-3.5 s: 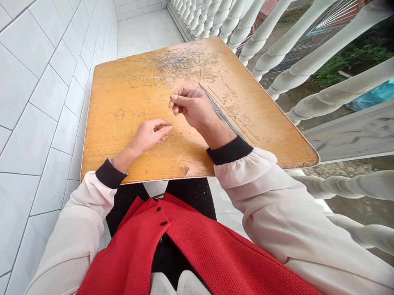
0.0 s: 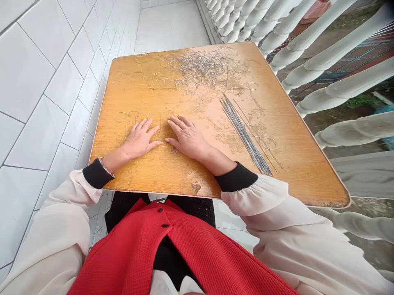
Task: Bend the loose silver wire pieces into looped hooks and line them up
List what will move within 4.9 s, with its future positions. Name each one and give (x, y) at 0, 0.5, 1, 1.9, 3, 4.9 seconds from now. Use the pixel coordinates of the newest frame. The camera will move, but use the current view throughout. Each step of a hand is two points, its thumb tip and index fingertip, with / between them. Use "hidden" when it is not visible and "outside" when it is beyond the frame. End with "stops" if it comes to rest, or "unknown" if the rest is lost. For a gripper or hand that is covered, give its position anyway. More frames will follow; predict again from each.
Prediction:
left hand: (160, 143)/(157, 127) (160, 142)/(156, 127) (164, 132)/(162, 124) (152, 120)/(156, 124) (139, 111)/(143, 112) (145, 110)/(145, 105)
right hand: (166, 138)/(165, 121) (163, 137)/(165, 121) (179, 121)/(172, 120) (202, 102)/(203, 104) (219, 95)/(220, 97) unknown

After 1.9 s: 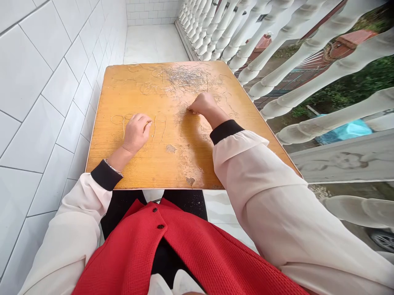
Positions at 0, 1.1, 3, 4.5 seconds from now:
thin silver wire piece: hidden (203, 110) hidden (172, 118)
left hand: (148, 123)/(151, 126) (135, 115)/(138, 115) (141, 114)/(140, 109) (165, 122)/(167, 124)
right hand: (189, 109)/(189, 110) (203, 102)/(203, 104) unknown

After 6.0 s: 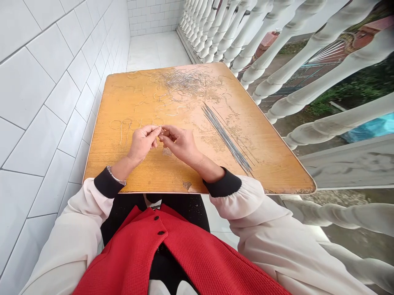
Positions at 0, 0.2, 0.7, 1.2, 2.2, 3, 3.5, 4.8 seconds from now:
left hand: (160, 129)/(163, 135) (162, 129)/(165, 134) (156, 124)/(159, 125) (158, 119)/(158, 127) (153, 127)/(154, 129) (158, 125)/(158, 125) stops
right hand: (159, 137)/(155, 131) (163, 134)/(157, 130) (172, 129)/(169, 127) (168, 126)/(162, 130) (165, 129)/(165, 133) (160, 125)/(162, 130) (169, 121)/(170, 124) (164, 129)/(164, 137)

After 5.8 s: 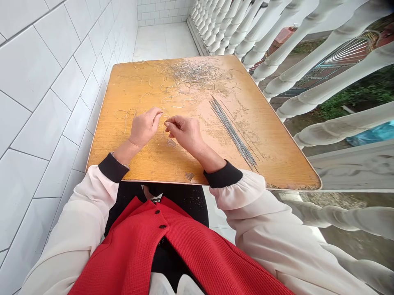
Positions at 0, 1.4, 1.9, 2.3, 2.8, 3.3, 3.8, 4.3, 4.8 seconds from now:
thin silver wire piece: (165, 116) (166, 115) (169, 115) (165, 116) (169, 120) (168, 120) (163, 120) (162, 123) (160, 124)
left hand: (160, 115)/(162, 118) (156, 122)/(164, 119) (160, 121)/(168, 119) (159, 116)/(162, 115) (171, 118)/(166, 124) (167, 121)/(165, 125) (164, 114)/(162, 119) (163, 117)/(163, 119) (165, 119)/(165, 117)
right hand: (164, 123)/(165, 129) (167, 119)/(166, 119) (173, 115)/(168, 117) (165, 114)/(167, 123) (166, 113)/(170, 124) (166, 112)/(167, 120) (160, 120)/(164, 129) (161, 125)/(163, 134) (159, 122)/(161, 133)

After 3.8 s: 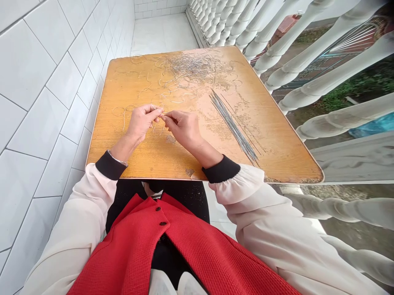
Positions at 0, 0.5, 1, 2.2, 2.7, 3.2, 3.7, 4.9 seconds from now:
thin silver wire piece: (162, 116) (161, 120) (158, 120) (155, 113) (154, 114) (154, 114) (155, 117) (163, 125)
left hand: (162, 110)/(161, 115) (161, 113)/(161, 115) (164, 115)/(164, 113) (154, 106)/(152, 103) (152, 107)/(150, 104) (150, 101)/(147, 102) (154, 101)/(150, 104) (164, 115)/(161, 121)
right hand: (158, 116)/(163, 125) (160, 121)/(162, 131) (157, 119)/(160, 129) (156, 132)/(150, 128) (157, 136)/(146, 133) (150, 135)/(152, 138) (151, 141)/(150, 136) (159, 124)/(158, 122)

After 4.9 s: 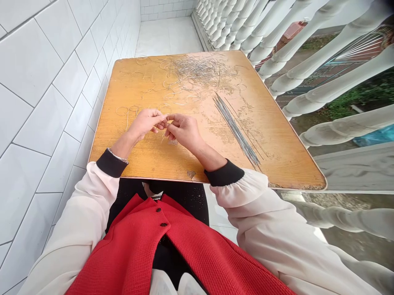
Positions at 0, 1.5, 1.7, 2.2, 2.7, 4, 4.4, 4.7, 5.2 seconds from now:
thin silver wire piece: (166, 125) (168, 124) (168, 124) (167, 120) (167, 123) (167, 117) (167, 118) (169, 120) (164, 123)
left hand: (167, 116)/(164, 122) (164, 120)/(163, 122) (162, 114)/(166, 109) (159, 113)/(166, 110) (159, 118)/(168, 110) (162, 116)/(166, 108) (163, 118)/(167, 111) (167, 124)/(170, 116) (164, 114)/(162, 120)
right hand: (162, 125)/(161, 123) (165, 115)/(169, 121) (165, 118)/(169, 124) (164, 115)/(169, 121) (167, 110)/(170, 118) (167, 108)/(168, 115) (166, 112)/(169, 119) (166, 116)/(169, 122) (161, 122)/(166, 128)

